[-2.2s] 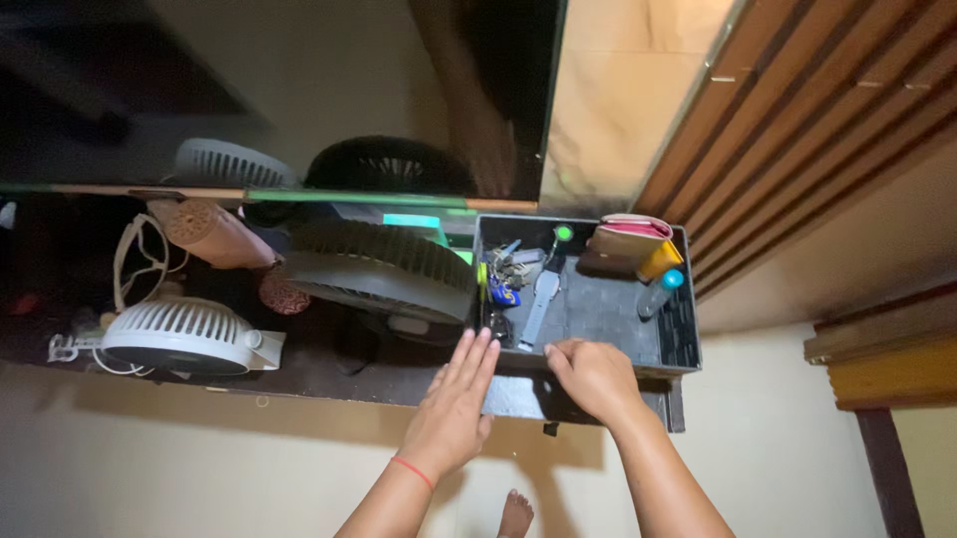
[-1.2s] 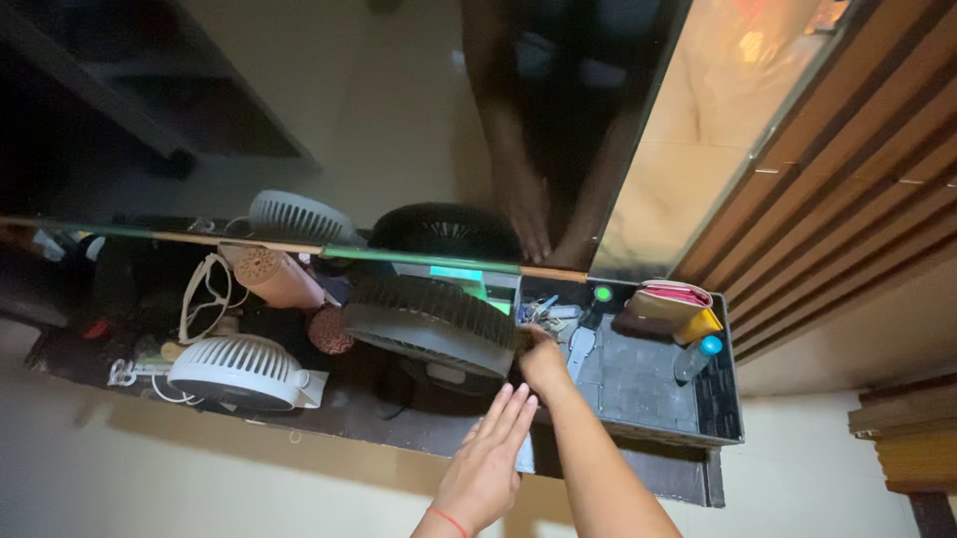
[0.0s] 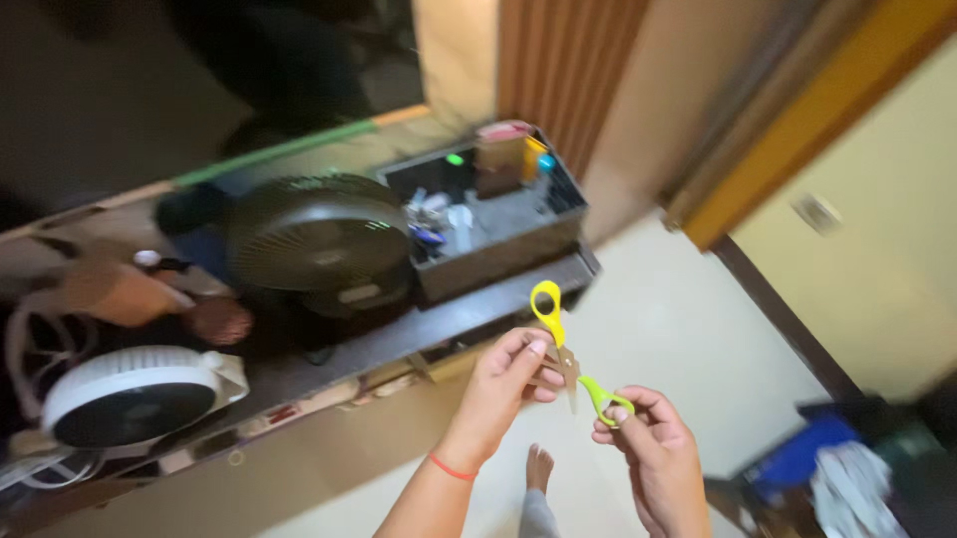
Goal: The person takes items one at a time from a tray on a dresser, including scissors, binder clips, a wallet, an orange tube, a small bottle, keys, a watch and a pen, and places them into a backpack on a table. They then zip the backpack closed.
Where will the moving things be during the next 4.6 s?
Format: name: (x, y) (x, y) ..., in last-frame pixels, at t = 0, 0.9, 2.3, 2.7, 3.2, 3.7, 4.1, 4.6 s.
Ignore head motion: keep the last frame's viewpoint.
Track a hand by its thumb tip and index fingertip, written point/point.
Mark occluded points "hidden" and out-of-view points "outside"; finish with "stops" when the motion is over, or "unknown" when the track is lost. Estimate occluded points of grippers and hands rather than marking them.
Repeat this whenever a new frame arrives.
yellow-green scissors: (570, 363) outside hidden outside hidden hidden hidden hidden
left hand: (536, 345)/(551, 342) outside outside outside outside outside outside outside/(622, 511)
right hand: (620, 412)/(617, 393) outside outside outside outside outside outside outside

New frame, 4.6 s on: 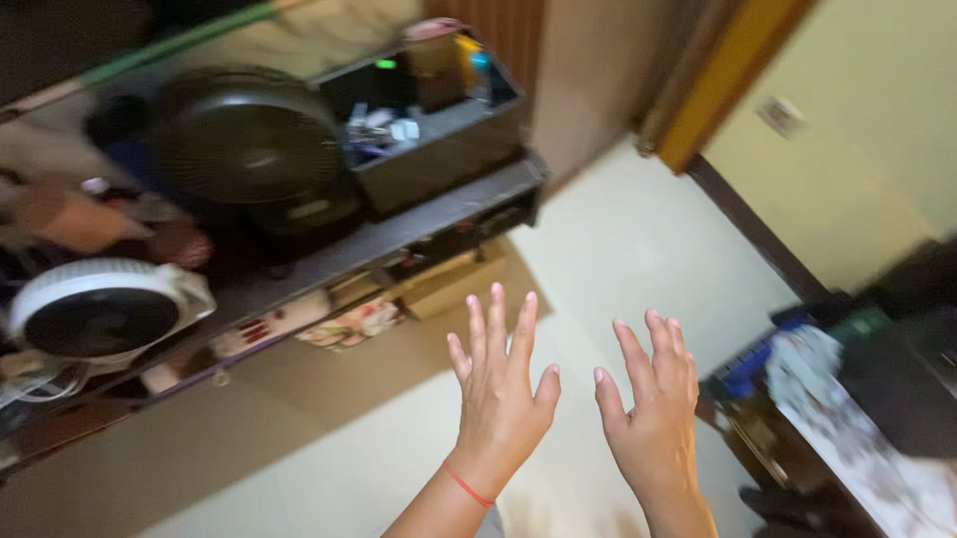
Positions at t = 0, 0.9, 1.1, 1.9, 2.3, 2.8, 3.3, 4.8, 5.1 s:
brown-tinted sunglasses: hidden (400, 152) (400, 152) (409, 153) (417, 150) (420, 149) (417, 79) outside outside
left hand: (553, 372)/(528, 295) (432, 233)/(388, 185) (433, 207)/(398, 160) (417, 201)/(415, 208) (418, 207)/(414, 212) (419, 196)/(414, 206) (419, 206)/(417, 213) (754, 451)/(761, 447) outside
right hand: (598, 373)/(618, 323) (468, 193)/(455, 156) (469, 152)/(454, 119) (429, 149)/(404, 160) (432, 139)/(424, 138) (426, 158)/(428, 149) (435, 83)/(428, 94) outside outside

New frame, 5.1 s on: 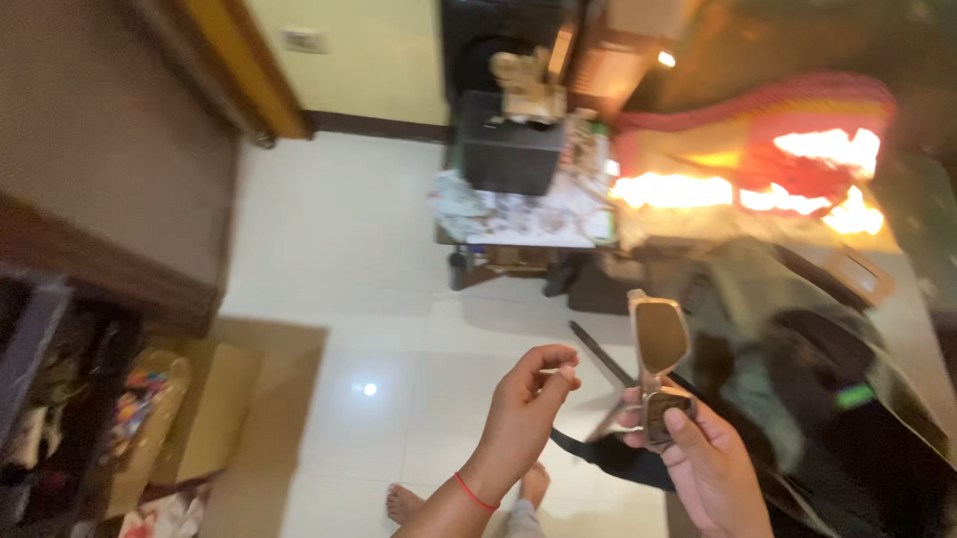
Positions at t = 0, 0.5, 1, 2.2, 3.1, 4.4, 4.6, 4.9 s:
brown-tinted sunglasses: (659, 369) (868, 420) (872, 446) hidden hidden hidden hidden hidden
bunch of black binder clips: hidden hidden hidden hidden hidden outside outside (0, 331)
olive green and black backpack: (808, 389) (808, 389) (838, 403) (767, 358) stops
left hand: (569, 367)/(575, 355) (758, 386)/(709, 358) (792, 345)/(819, 323) (667, 356)/(616, 313) (322, 398)/(258, 367) outside (8, 409)/outside outside
right hand: (674, 413)/(645, 385) (877, 466)/(833, 430) (880, 480)/(856, 457) (820, 396)/(835, 381) (346, 369)/(333, 314) (12, 297)/outside (40, 282)/(15, 287) (44, 329)/(26, 321)

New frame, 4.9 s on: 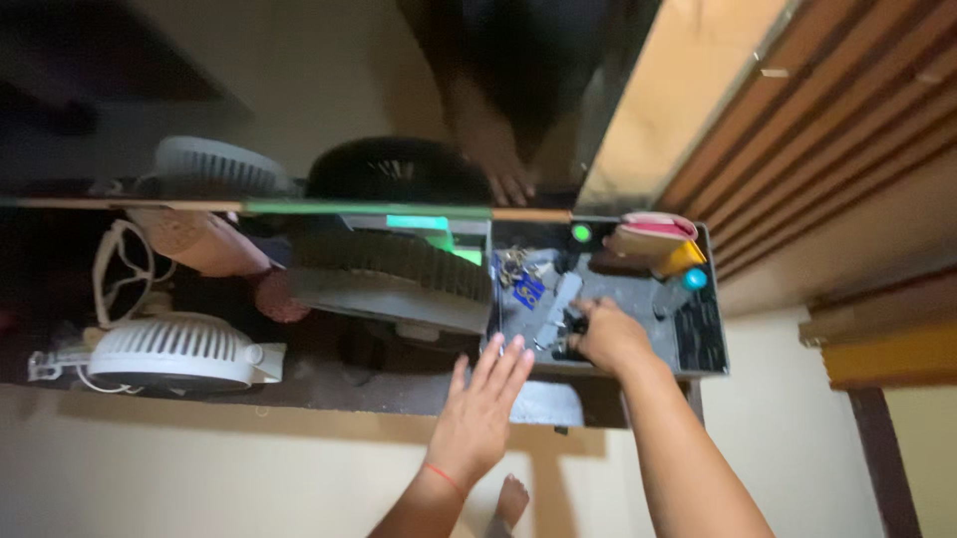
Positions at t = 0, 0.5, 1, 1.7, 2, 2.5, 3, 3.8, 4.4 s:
bunch of black binder clips: (570, 329) (579, 316) (655, 422) outside outside outside outside hidden hidden
left hand: (498, 406)/(527, 350) (497, 403)/(523, 351) (486, 415)/(510, 346) outside outside outside outside unknown
right hand: (573, 344)/(576, 314) (583, 329)/(583, 305) (695, 431)/(656, 398) outside outside outside outside outside outside

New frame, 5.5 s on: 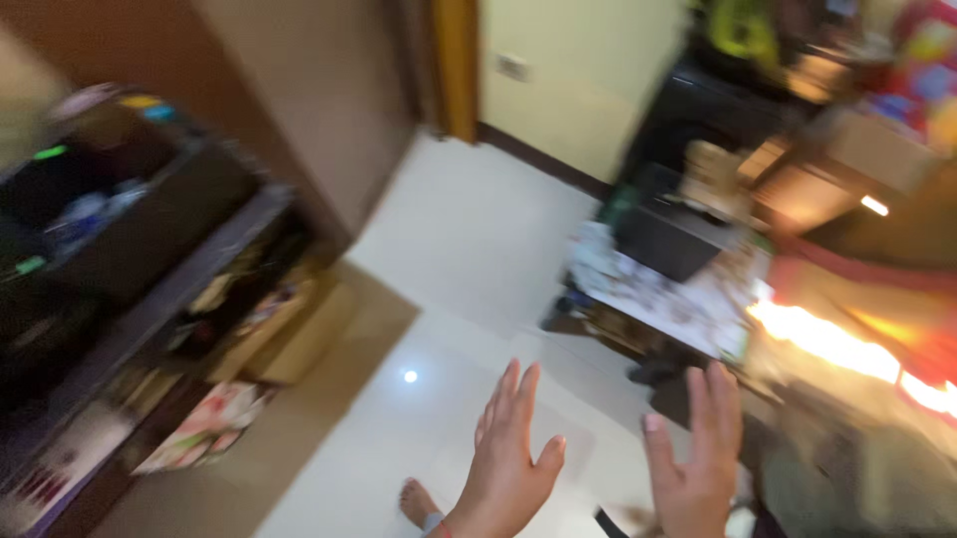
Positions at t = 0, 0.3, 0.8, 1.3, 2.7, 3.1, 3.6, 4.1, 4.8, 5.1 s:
beige wallet with pink strap: (112, 129) (112, 129) (112, 129) (112, 129) (121, 115) (285, 201) (438, 353) outside outside outside
olive green and black backpack: (860, 471) (860, 471) (860, 471) (860, 471) (860, 471) (860, 471) (860, 471) (860, 471) outside outside
left hand: (561, 445)/(528, 367) (373, 395)/(326, 326) (194, 382)/(117, 336) (166, 277)/(95, 237) (129, 169)/(51, 172) (279, 240)/(279, 225) (393, 377)/(406, 341) (574, 456)/(590, 419) outside/(816, 452) outside
right hand: (652, 418)/(695, 375) (423, 367)/(436, 309) (217, 352)/(206, 302) (194, 228)/(178, 196) (109, 62)/(113, 64) (240, 112)/(244, 128) (452, 312)/(454, 285) outside outside outside

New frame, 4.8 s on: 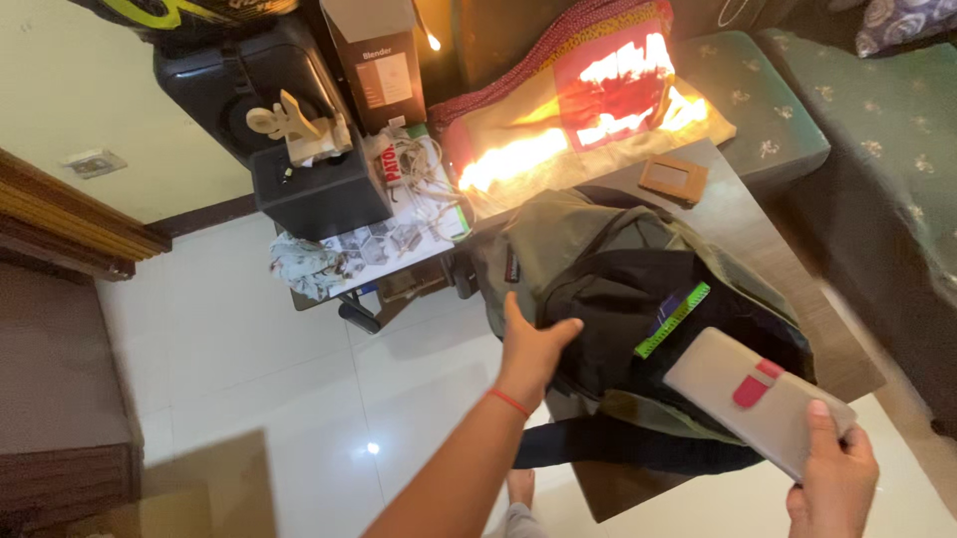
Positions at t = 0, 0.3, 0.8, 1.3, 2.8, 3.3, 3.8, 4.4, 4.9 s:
beige wallet with pink strap: (757, 400) (711, 355) hidden hidden hidden hidden hidden hidden hidden
olive green and black backpack: (643, 329) (678, 326) (670, 330) (649, 313) (568, 295) hidden hidden hidden hidden
left hand: (577, 317)/(514, 286) (596, 296)/(637, 272) (584, 370)/(638, 337) (629, 401)/(687, 376) (395, 394)/(342, 349) outside outside outside outside
right hand: (819, 408)/(815, 410) (766, 360)/(760, 361) (631, 298)/(636, 282) (651, 301)/(627, 287) (440, 304)/(430, 272) outside outside outside outside

